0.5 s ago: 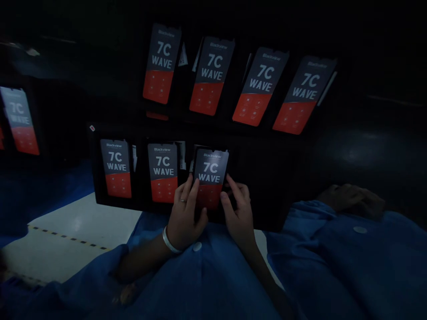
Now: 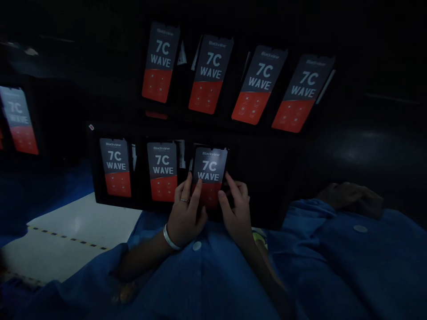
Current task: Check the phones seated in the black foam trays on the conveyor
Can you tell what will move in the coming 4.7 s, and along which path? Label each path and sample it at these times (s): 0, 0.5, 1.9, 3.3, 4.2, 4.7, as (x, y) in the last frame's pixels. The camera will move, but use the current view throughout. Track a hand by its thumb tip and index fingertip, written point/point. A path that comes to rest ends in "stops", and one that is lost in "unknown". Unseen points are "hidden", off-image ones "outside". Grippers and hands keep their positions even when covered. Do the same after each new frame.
left hand: (201, 204)/(202, 179) (203, 205)/(203, 181) (193, 204)/(195, 178) (195, 215)/(205, 214) (158, 187)/(134, 159) (150, 185)/(134, 155)
right hand: (222, 190)/(225, 171) (221, 191)/(225, 171) (225, 188)/(224, 171) (221, 196)/(215, 186) (164, 188)/(169, 181) (163, 186)/(169, 180)

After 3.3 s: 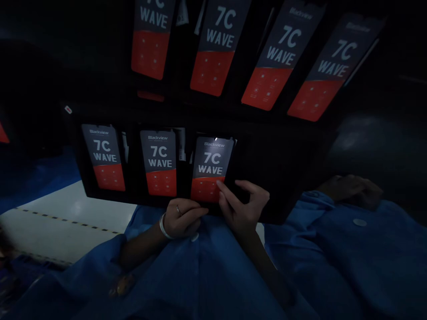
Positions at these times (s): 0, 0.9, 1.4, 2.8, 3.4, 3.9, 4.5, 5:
left hand: (197, 212)/(207, 211) (155, 183)/(125, 151) (146, 180)/(125, 146) (145, 180)/(129, 147) (145, 180)/(128, 147) (144, 179)/(129, 147) (144, 182)/(125, 151) (141, 183)/(126, 156)
right hand: (225, 191)/(219, 182) (162, 184)/(168, 176) (161, 183)/(168, 175) (161, 181)/(166, 177) (162, 179)/(165, 176) (163, 180)/(166, 176) (168, 176)/(169, 157) (173, 176)/(173, 153)

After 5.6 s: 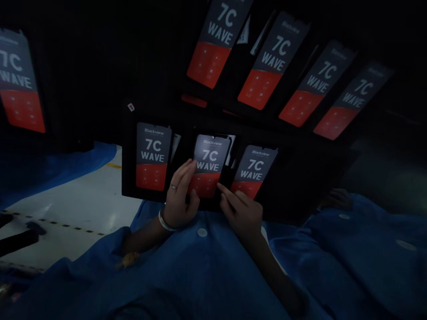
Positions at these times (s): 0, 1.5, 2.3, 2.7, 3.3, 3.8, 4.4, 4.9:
left hand: (194, 188)/(198, 164) (132, 161)/(130, 138) (132, 160)/(128, 136) (132, 160)/(130, 136) stops
right hand: (223, 194)/(218, 182) (156, 172)/(174, 151) (159, 170)/(175, 151) (160, 170)/(176, 152) stops

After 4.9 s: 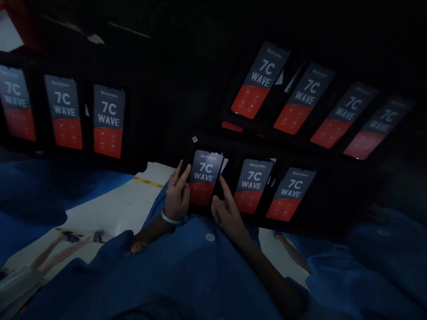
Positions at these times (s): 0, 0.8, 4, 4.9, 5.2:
left hand: (185, 183)/(188, 164) (187, 183)/(191, 166) (310, 153)/(292, 162) (185, 171)/(180, 153) (186, 170)/(184, 153)

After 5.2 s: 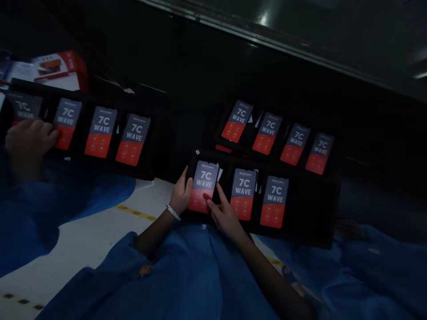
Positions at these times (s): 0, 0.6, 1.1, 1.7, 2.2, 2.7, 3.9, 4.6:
black foam tray with three phones: (258, 198) (253, 201) (312, 151) (290, 141) (287, 138) stops
left hand: (190, 177)/(188, 165) (192, 183)/(187, 169) (250, 118)/(245, 93) (228, 133)/(224, 117) (290, 220)/(296, 216) (315, 231)/(300, 209) (309, 235)/(302, 209) (305, 234)/(303, 217)
right hand: (208, 198)/(216, 183) (332, 217)/(337, 216) (397, 185)/(391, 180) (348, 179)/(356, 171) (322, 238)/(313, 230) (304, 226)/(316, 213) (314, 226)/(305, 209) (323, 224)/(306, 210)

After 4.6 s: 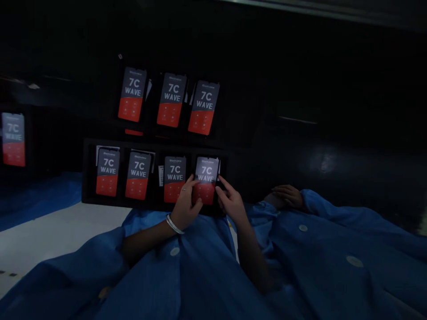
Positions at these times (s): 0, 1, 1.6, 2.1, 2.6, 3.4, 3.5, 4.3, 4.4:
left hand: (199, 199)/(200, 182) (167, 193)/(161, 171) (138, 185)/(138, 169) (132, 183)/(126, 163) (130, 182)/(129, 163) (97, 171)/(94, 154) (97, 170)/(95, 154) (98, 171)/(94, 162) (98, 169)/(95, 161)
right hand: (217, 187)/(219, 175) (176, 185)/(187, 171) (150, 197)/(162, 177) (135, 182)/(154, 170) (136, 181)/(154, 169) (106, 176)/(126, 162) (107, 175)/(126, 162) (134, 198)/(136, 207) (135, 198)/(137, 207)

